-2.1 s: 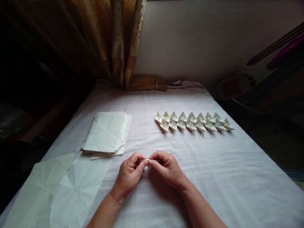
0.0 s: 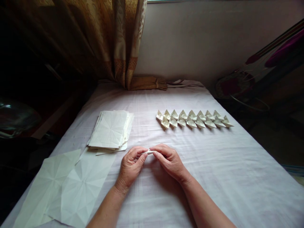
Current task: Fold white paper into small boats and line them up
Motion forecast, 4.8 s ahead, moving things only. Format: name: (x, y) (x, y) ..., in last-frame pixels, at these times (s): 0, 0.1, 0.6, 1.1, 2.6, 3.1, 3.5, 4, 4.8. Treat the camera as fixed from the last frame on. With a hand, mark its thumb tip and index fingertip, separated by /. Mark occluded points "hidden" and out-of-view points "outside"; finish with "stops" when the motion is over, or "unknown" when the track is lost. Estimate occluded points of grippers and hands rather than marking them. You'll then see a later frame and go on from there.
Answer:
small folded white paper: (149, 152) (149, 152) (150, 153) (149, 156) (150, 157) (150, 158) (149, 161) (150, 159) (151, 159)
left hand: (146, 154)/(148, 153) (146, 154)/(148, 153) (147, 155)/(148, 154) (147, 155)/(148, 157) (148, 157)/(147, 163) stops
right hand: (154, 153)/(148, 152) (154, 153)/(148, 152) (154, 153)/(148, 151) (150, 155)/(151, 157) (152, 156)/(153, 160) (152, 158)/(152, 161) (151, 160)/(152, 163) (152, 156)/(153, 161) (155, 156)/(156, 160)

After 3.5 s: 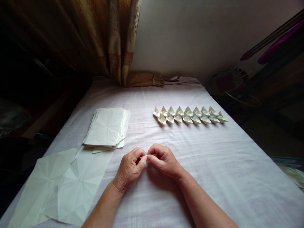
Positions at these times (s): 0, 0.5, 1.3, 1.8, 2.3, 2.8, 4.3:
small folded white paper: (147, 156) (148, 154) (149, 154) (148, 154) (148, 154) (148, 153) (145, 146)
left hand: (145, 156)/(144, 162) (144, 155)/(145, 159) (144, 154)/(146, 160) (146, 155)/(147, 160) (146, 154)/(145, 159) (144, 154)/(144, 160) (141, 149)/(138, 146)
right hand: (148, 155)/(149, 159) (150, 152)/(150, 157) (152, 151)/(153, 156) (148, 154)/(148, 158) (149, 153)/(149, 156) (148, 155)/(149, 157) (151, 148)/(146, 147)

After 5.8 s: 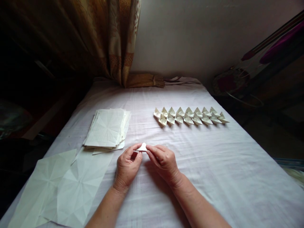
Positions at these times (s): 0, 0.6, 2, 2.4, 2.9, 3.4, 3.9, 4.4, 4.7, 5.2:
small folded white paper: (143, 148) (143, 148) (142, 147) (145, 152) (145, 152) (145, 152) (146, 154) (145, 151) stops
left hand: (139, 153)/(141, 145) (140, 153)/(142, 145) (143, 149)/(142, 145) (147, 155)/(142, 143) (146, 156)/(142, 143) (146, 156)/(144, 151) (148, 158)/(146, 152) (147, 156)/(144, 154) stops
right hand: (149, 150)/(145, 147) (148, 152)/(144, 150) (151, 152)/(141, 150) (151, 150)/(146, 148) (149, 150)/(146, 151) (150, 149)/(147, 152) (151, 149)/(151, 153) (150, 150)/(147, 153) stops

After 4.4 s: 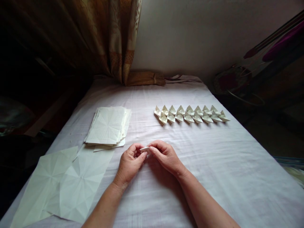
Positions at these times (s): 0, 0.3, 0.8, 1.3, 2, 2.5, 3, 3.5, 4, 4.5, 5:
small folded white paper: (145, 149) (145, 150) (144, 151) (146, 151) (147, 152) (146, 151) (149, 152) (152, 150) (151, 148) (154, 150) (154, 153)
left hand: (147, 154)/(144, 152) (148, 154)/(145, 152) (148, 154)/(144, 152) (147, 151)/(145, 154) (149, 155)/(148, 154) (149, 156)/(147, 156) (147, 154)/(147, 150) (150, 159)/(154, 151) (148, 161)/(154, 152) (148, 162)/(155, 154) (154, 171)/(159, 159)
right hand: (150, 148)/(148, 151) (149, 149)/(149, 152) (149, 150)/(149, 153) (149, 149)/(149, 153) (151, 149)/(150, 153) (150, 148)/(150, 153) (153, 147)/(152, 150) (155, 145)/(154, 147) (155, 143)/(156, 141) (161, 149)/(159, 147) (157, 148)/(158, 149)

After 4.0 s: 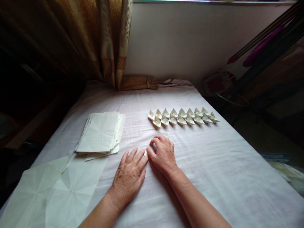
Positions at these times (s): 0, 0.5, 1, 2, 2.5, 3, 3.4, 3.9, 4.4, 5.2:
small folded white paper: (146, 153) (149, 154) (149, 158) (147, 158) (149, 158) (149, 158) (149, 158) (151, 162) (153, 163) (155, 162)
left hand: (144, 166)/(150, 156) (144, 167)/(150, 158) (150, 177)/(154, 163) (146, 176)/(152, 165) (148, 177)/(152, 166) (149, 177)/(153, 166) (149, 178)/(152, 165) (150, 180)/(153, 166) (151, 180)/(155, 165) (151, 181)/(156, 166)
right hand: (150, 147)/(151, 145) (157, 153)/(154, 151) (152, 152)/(153, 153) (148, 150)/(153, 143) (151, 156)/(157, 142) (152, 157)/(158, 143) (157, 157)/(153, 154) (154, 164)/(152, 158) (158, 166)/(155, 160) (162, 178)/(156, 166)

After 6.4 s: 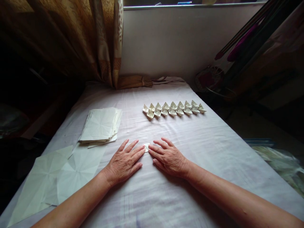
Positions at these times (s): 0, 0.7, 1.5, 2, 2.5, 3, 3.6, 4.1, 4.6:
left hand: (142, 164)/(146, 151) (140, 162)/(145, 152) (143, 162)/(146, 154) (143, 150)/(148, 149) (144, 150)/(146, 148) (142, 155)/(148, 152) (141, 156)/(148, 151) (141, 155)/(147, 152) (141, 150)/(144, 145)
right hand: (154, 160)/(147, 151) (148, 159)/(144, 150) (155, 160)/(147, 153) (154, 161)/(147, 153) (153, 161)/(146, 153) (149, 157)/(146, 146) (149, 162)/(147, 147) (149, 161)/(148, 146) (148, 151)/(145, 143)

